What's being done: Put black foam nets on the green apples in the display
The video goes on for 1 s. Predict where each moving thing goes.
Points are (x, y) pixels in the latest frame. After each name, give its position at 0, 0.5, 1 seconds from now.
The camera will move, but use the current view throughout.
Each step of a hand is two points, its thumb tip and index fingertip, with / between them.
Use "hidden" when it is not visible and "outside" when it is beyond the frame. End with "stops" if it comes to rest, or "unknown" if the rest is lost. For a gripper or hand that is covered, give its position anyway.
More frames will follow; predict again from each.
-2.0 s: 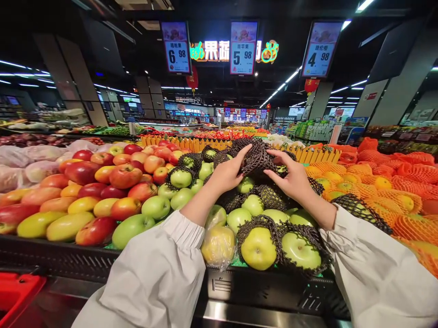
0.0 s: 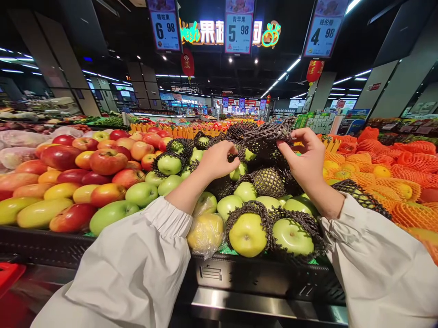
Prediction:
black foam net: (269, 136) (256, 147) (266, 143)
left hand: (236, 160)/(235, 157) (242, 160)/(246, 159) (247, 156)/(242, 160)
right hand: (278, 144)/(286, 141) (261, 157)/(265, 158) (289, 136)/(281, 134)

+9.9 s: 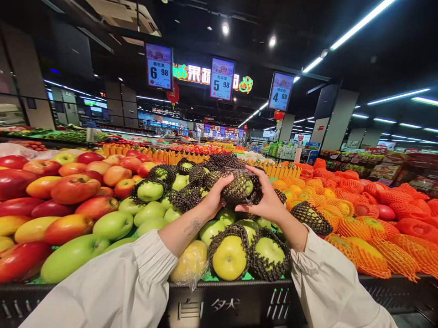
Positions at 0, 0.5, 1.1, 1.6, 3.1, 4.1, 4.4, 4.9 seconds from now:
black foam net: (241, 188) (247, 191) (242, 192) (174, 159) (179, 198) (169, 201) (171, 201) (161, 202)
green apple: (239, 189) (247, 192) (242, 193) (173, 160) (179, 198) (169, 201) (171, 201) (161, 203)
right hand: (235, 209)/(245, 168) (238, 207)/(243, 176) (233, 210)/(236, 174) (241, 193)/(248, 167) (245, 187)/(248, 173) (246, 187)/(246, 181) (246, 187)/(246, 181) (247, 188)/(246, 177)

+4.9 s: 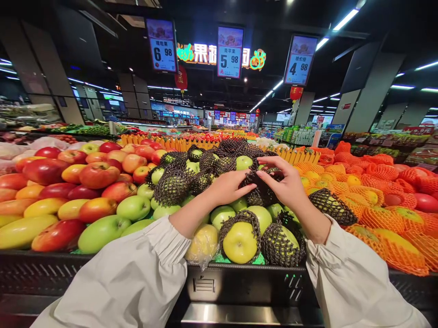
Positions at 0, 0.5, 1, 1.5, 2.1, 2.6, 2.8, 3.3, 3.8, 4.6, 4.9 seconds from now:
black foam net: (266, 179) (263, 177) (263, 175) (258, 174) (258, 171) (417, 164) outside (368, 218) (328, 199) (230, 146) (260, 148)
black foam net: (332, 206) (332, 206) (332, 206) (332, 206) (332, 206) (332, 206) (332, 206) (332, 206) (321, 200) (227, 147) (254, 148)
left hand: (255, 185)/(251, 182) (245, 165)/(239, 172) (256, 173)/(245, 172) (255, 169)/(246, 169) (253, 192)/(258, 188) (239, 176)/(246, 148) (237, 175)/(237, 144) (238, 173)/(234, 144) (234, 173)/(232, 147) (226, 185)/(228, 167) (226, 185)/(229, 167)
right hand: (257, 173)/(256, 162) (261, 169)/(267, 169) (267, 164)/(271, 174) (266, 173)/(265, 166) (283, 153)/(260, 168) outside/(384, 132) (430, 229)/(406, 202) (345, 213)/(342, 214) (324, 201)/(327, 198) (232, 152)/(235, 146) unknown

